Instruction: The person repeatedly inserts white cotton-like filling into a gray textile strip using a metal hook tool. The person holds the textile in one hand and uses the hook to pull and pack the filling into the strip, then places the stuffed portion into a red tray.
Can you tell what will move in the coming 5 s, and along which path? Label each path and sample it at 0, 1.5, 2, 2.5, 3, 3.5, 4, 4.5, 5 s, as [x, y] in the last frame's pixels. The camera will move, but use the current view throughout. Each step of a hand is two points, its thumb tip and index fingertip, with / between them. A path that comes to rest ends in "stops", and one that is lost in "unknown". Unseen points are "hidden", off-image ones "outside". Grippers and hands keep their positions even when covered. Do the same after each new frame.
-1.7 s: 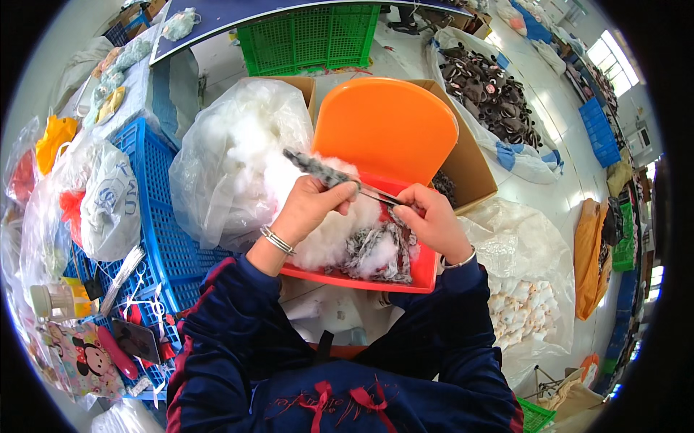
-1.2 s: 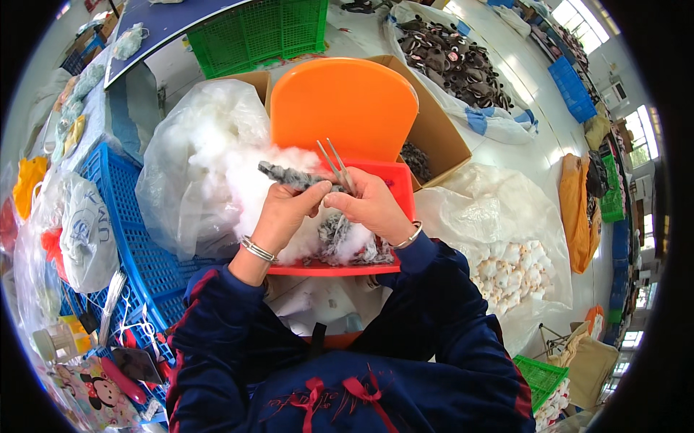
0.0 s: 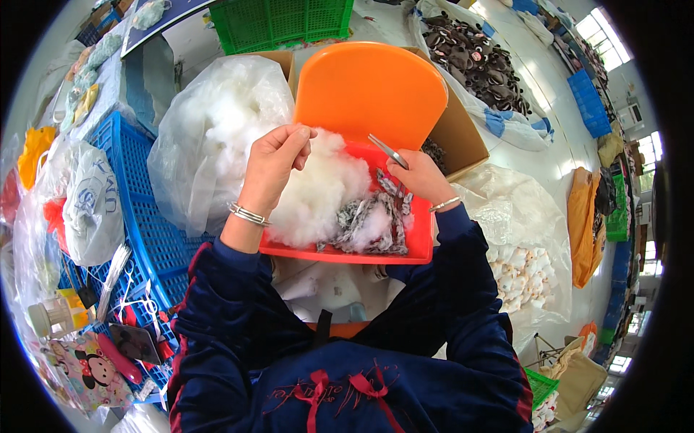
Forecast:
metal tweezers: [390, 153] [402, 138] [403, 136] [375, 146] [395, 141] [404, 129] [403, 129] [384, 151] [373, 148]
gray spotted fabric strip: hidden [384, 175] [381, 179] [330, 136] [344, 139] [361, 135] [361, 131] [346, 135] [339, 135]
left hand: [305, 131]/[314, 138] [381, 203]/[382, 187] [381, 211]/[367, 220] [339, 146]/[358, 154] [333, 141]/[352, 142] [281, 131]/[282, 86] [289, 128]/[288, 91] [345, 162]/[349, 153] [350, 170]/[346, 173]
right hand: [390, 167]/[395, 169] [391, 162]/[388, 164] [388, 155]/[390, 160] [372, 165]/[360, 169] [379, 155]/[377, 160] [390, 145]/[389, 153] [389, 146]/[387, 152] [376, 157]/[372, 158] [360, 168]/[359, 169]

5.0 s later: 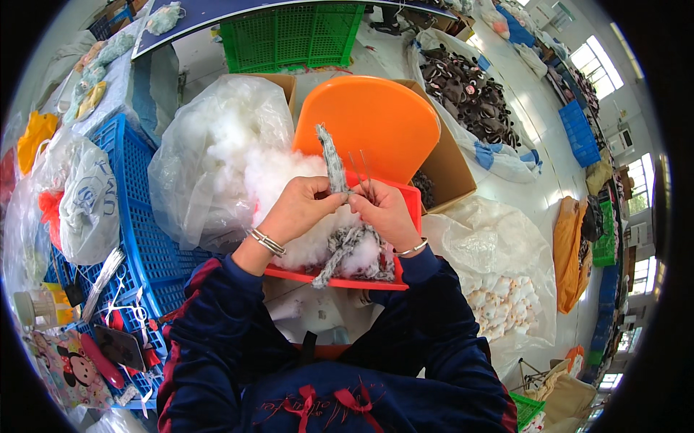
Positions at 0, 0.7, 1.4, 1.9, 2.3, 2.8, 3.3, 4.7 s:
metal tweezers: [365, 179] [351, 181] [345, 186] [346, 186] [347, 188] [348, 191] [345, 197] [345, 189]
gray spotted fabric strip: [334, 165] [303, 147] [303, 147] [305, 147] [305, 144] [301, 146] [308, 161] [317, 151]
left hand: [343, 199]/[339, 201] [320, 172]/[324, 175] [319, 174]/[322, 178] [322, 172]/[324, 177] [323, 175]/[326, 175] [322, 179]/[323, 178] [321, 179]/[315, 191] [326, 171]/[338, 179]

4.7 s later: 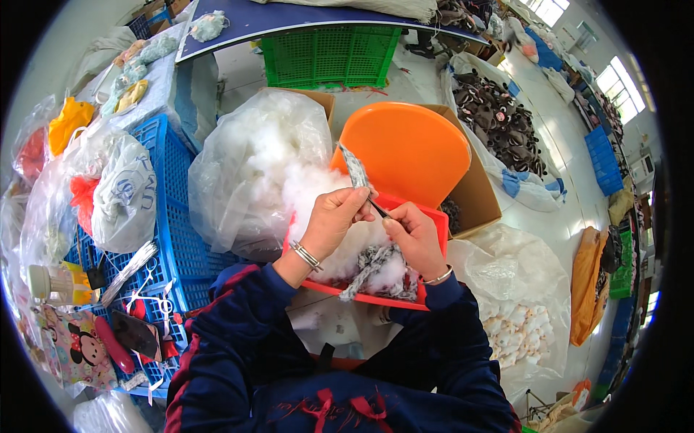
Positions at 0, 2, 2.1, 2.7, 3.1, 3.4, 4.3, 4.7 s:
metal tweezers: [378, 209] [372, 214] [372, 214] [375, 209] [375, 206] [411, 179] [406, 229] [413, 227]
gray spotted fabric strip: [356, 171] [335, 175] [334, 175] [343, 170] [347, 171] [290, 141] [325, 156] [337, 161]
small tuft of white filling: [388, 273] [388, 273] [388, 273] [388, 273] [388, 273] [388, 273] [388, 273] [395, 243]
left hand: [362, 190]/[373, 199] [364, 186]/[371, 207] [366, 187]/[373, 207] [364, 188]/[356, 207] [360, 185]/[355, 201] [315, 155]/[314, 170] [339, 176]/[330, 190] [348, 181]/[345, 191]
right hand: [385, 222]/[389, 222] [371, 220]/[371, 224] [372, 220]/[371, 223] [380, 223]/[384, 226] [382, 218]/[382, 216] [414, 196]/[411, 195] [403, 249]/[403, 244] [405, 253]/[401, 248]

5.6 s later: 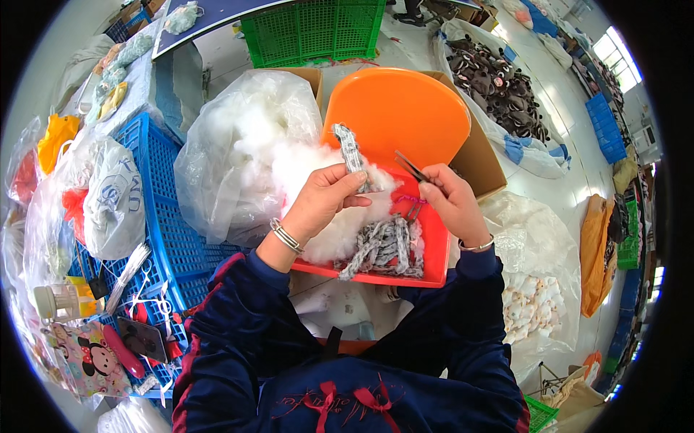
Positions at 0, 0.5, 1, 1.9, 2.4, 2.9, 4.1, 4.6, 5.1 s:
metal tweezers: [413, 169] [404, 183] [395, 186] [378, 185] [382, 185] [385, 189] [401, 165] [452, 144] [458, 141]
gray spotted fabric strip: [351, 154] [349, 151] [335, 145] [342, 154] [348, 160] [355, 171] [380, 195] [405, 182] [418, 177]
small tuft of white filling: [377, 184] [373, 180] [359, 184] [355, 202] [363, 207] [359, 211] [365, 232] [371, 232] [388, 223]
left hand: [359, 173]/[367, 182] [357, 172]/[366, 177] [351, 165]/[355, 173] [361, 166]/[351, 190] [366, 173]/[364, 188] [363, 170]/[358, 187] [386, 201]/[388, 214] [387, 209]/[392, 223] [380, 198]/[392, 198]
right hand: [423, 188]/[420, 180] [415, 191]/[421, 186] [409, 195]/[415, 195] [385, 195]/[389, 195] [385, 193]/[391, 196] [382, 196]/[388, 198] [387, 187]/[380, 191] [432, 154]/[427, 158] [438, 148]/[432, 152]

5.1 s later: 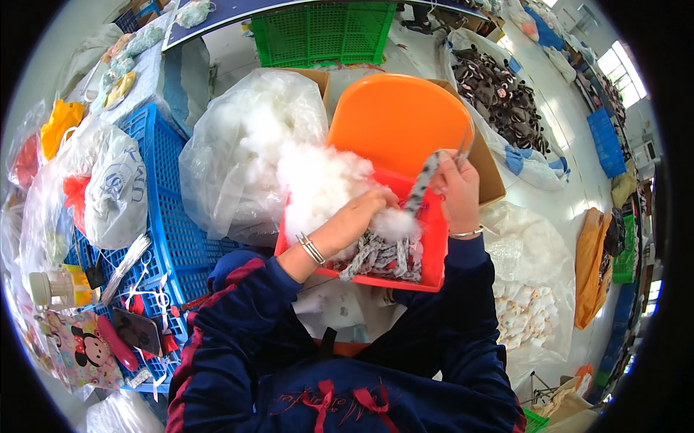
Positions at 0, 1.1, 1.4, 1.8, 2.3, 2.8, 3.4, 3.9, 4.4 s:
metal tweezers: [462, 149] [435, 147] [425, 150] [417, 155] [394, 177] [412, 178] [431, 179] [397, 215] [401, 210]
gray spotted fabric strip: [422, 183] [405, 200] [396, 202] [363, 170] [336, 160] [417, 161] hidden hidden hidden
gray spotted fabric strip: [359, 259] [359, 259] [359, 259] [359, 259] [359, 259] [359, 259] [359, 259] [359, 259] [370, 214]
small tuft of white filling: [394, 224] [398, 247] [398, 247] [382, 220] [378, 220] [386, 248] stops
left hand: [384, 202]/[395, 202] [402, 230]/[393, 235] [404, 230]/[398, 234] [384, 190]/[380, 196] [360, 165]/[359, 178] [349, 154]/[351, 161] [347, 152]/[352, 162] [353, 157]/[358, 165] [359, 163]/[364, 174]
right hand: [442, 156]/[436, 159] [412, 166]/[407, 167] [400, 169]/[397, 171] [401, 172]/[387, 177] [392, 194]/[390, 190] [453, 164]/[455, 164] [432, 195]/[434, 197] [391, 232]/[397, 228] [389, 232]/[391, 230]

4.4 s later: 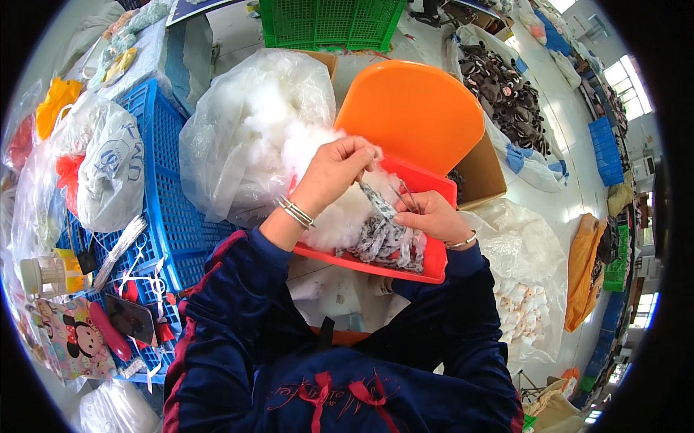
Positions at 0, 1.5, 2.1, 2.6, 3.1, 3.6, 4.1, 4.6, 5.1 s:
metal tweezers: [409, 199] [427, 163] [406, 179] [407, 182] [406, 181] [407, 182] [408, 183] [409, 186] [402, 189]
gray spotted fabric strip: [378, 201] [393, 191] [370, 134] [368, 133] [369, 132] [369, 133] [376, 134] [372, 136] [375, 148]
left hand: [371, 148]/[375, 160] [396, 182]/[398, 179] [377, 167]/[374, 170] [378, 167]/[374, 167] [378, 166]/[376, 167] [378, 167]/[379, 165] [379, 168]/[383, 167] [379, 172]/[377, 179] [381, 174]/[375, 187]
right hand: [396, 221]/[398, 219] [409, 184]/[400, 185] [418, 191]/[414, 190] [418, 194]/[417, 191] [420, 194]/[419, 194] [420, 194]/[420, 195] [422, 194]/[422, 195] [424, 197]/[425, 197] [415, 198]/[417, 200]

